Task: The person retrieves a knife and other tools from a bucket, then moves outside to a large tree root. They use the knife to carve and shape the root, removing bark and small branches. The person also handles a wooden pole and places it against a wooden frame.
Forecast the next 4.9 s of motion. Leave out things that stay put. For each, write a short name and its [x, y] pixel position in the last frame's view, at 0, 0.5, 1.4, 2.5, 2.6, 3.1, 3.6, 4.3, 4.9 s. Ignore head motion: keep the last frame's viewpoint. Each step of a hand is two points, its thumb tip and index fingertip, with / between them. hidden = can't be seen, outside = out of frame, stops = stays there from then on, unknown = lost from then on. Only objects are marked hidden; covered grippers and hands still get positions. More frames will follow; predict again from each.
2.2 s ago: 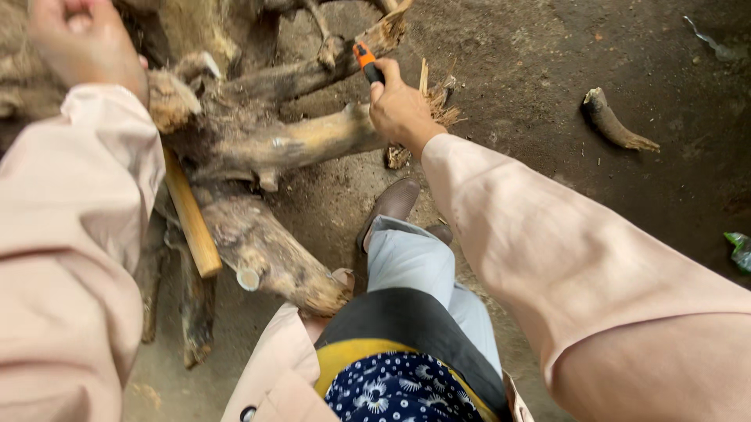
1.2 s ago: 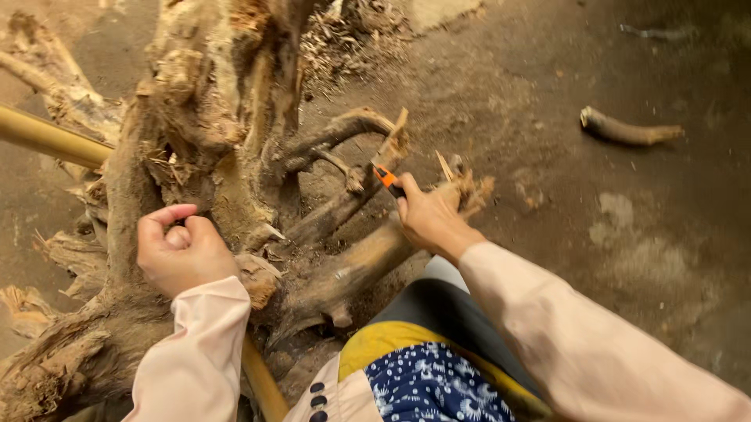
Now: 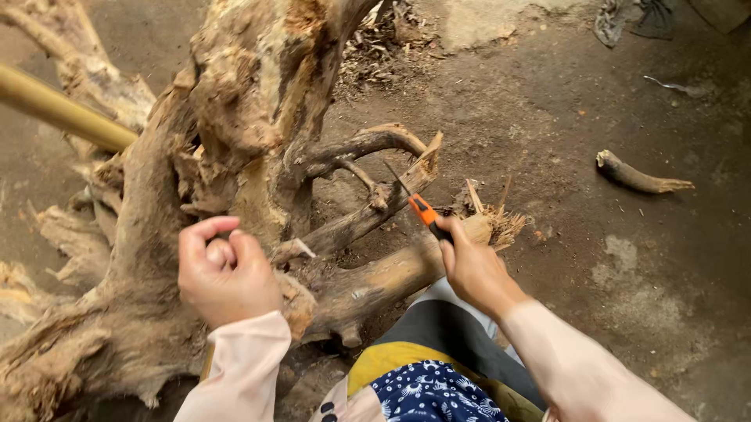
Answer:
orange and black folding saw: [422, 210] [415, 203] [411, 194] [435, 238] [420, 211] [414, 203] [416, 207] [428, 227] [406, 192]
left hand: [235, 237]/[230, 227] [243, 232]/[240, 226] [249, 235]/[247, 229] stops
right hand: [439, 244]/[439, 222] [425, 229]/[426, 213] [423, 218]/[426, 204] [459, 280]/[458, 253] [431, 238]/[433, 218] [426, 225]/[428, 211] [429, 227]/[430, 208] [450, 264]/[450, 240] [420, 213]/[424, 203]

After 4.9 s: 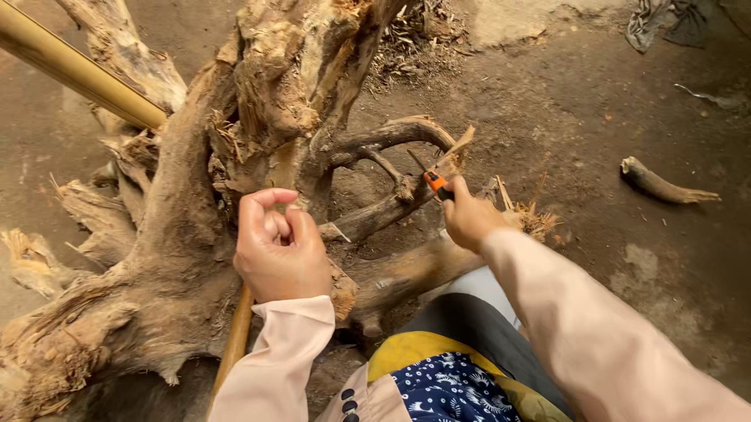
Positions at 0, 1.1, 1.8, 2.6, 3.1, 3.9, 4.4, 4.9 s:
orange and black folding saw: [435, 182] [449, 207] [453, 213] [444, 199] [443, 196] [452, 211] [450, 218] [450, 221]
right hand: [449, 203]/[452, 193] [466, 242]/[468, 220] [473, 253]/[473, 231] [456, 225]/[458, 206] [453, 221]/[454, 200] [470, 248]/[470, 224] [474, 262]/[475, 238] [475, 263]/[476, 240]

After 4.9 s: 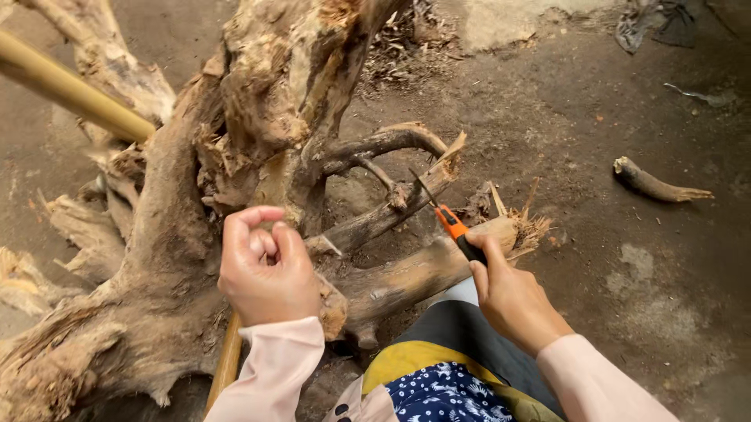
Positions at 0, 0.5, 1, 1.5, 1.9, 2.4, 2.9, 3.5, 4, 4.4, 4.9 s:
orange and black folding saw: [451, 223] [456, 233] [461, 236] [454, 233] [454, 233] [452, 235] [449, 227] [429, 196] [427, 195] [430, 201] [426, 196]
right hand: [477, 265]/[477, 241] [483, 279]/[484, 256] [492, 278]/[491, 255] [483, 276]/[483, 251] [483, 281]/[483, 253] [480, 279]/[481, 253] [475, 275]/[475, 249] [444, 221]/[446, 205] [441, 220]/[444, 202] [442, 226]/[446, 208] [437, 218]/[441, 202]

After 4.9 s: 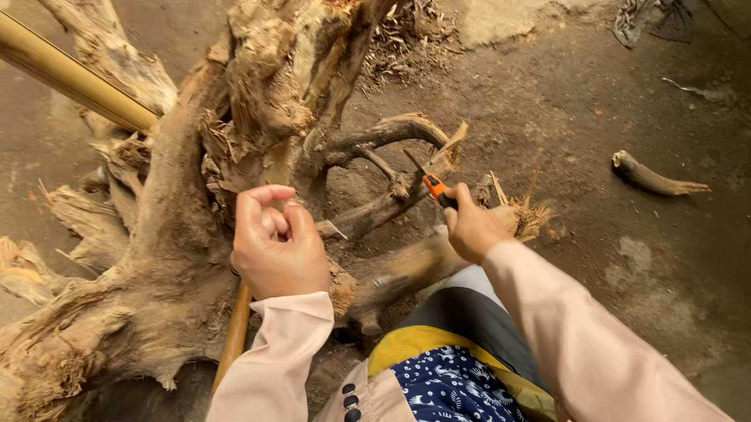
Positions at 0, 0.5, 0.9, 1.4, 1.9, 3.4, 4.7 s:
orange and black folding saw: [435, 188] [432, 186] [451, 209] [447, 208] [437, 189] [414, 172] [429, 178]
right hand: [447, 209]/[450, 193] [445, 211]/[449, 196] [476, 248]/[476, 228] [468, 249]/[469, 226] [455, 215]/[455, 194] [421, 179]/[426, 168] [441, 189]/[444, 176]

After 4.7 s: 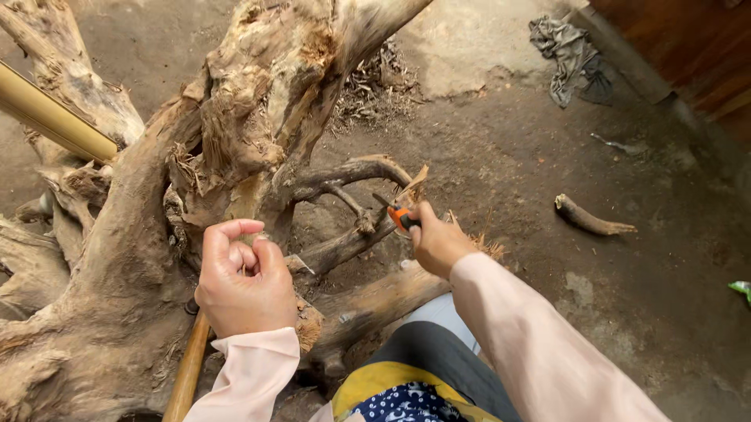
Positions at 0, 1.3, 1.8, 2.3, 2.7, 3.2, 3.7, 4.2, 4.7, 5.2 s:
orange and black folding saw: [400, 217] [422, 240] [464, 326] outside hidden hidden hidden hidden hidden hidden
left hand: [258, 239]/[254, 230] [222, 248]/[223, 238] [218, 254]/[230, 248] [367, 284]/[367, 286] outside unknown
right hand: [411, 228]/[414, 215] [429, 263]/[429, 246] [441, 397]/[436, 333] outside outside unknown

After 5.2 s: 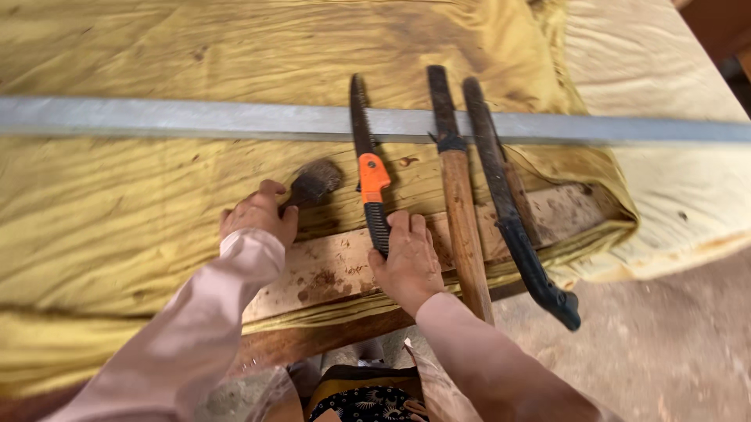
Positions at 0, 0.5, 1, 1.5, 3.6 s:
orange and black folding saw: [372, 178] [372, 198] stops
small brush with red-tipped handle: [309, 188] [344, 228] [343, 230] [336, 248] [309, 221]
long wooden-handled knife: [458, 188] [458, 188] [458, 188] [481, 257] outside
left hand: [293, 210]/[276, 190] [338, 265]/[324, 236] [349, 276]/[328, 249] [332, 246]/[324, 228] [324, 229]/[303, 206]
right hand: [376, 249]/[396, 221] [545, 277]/[565, 270] [507, 194]/[528, 207] [457, 332]/[481, 330] outside

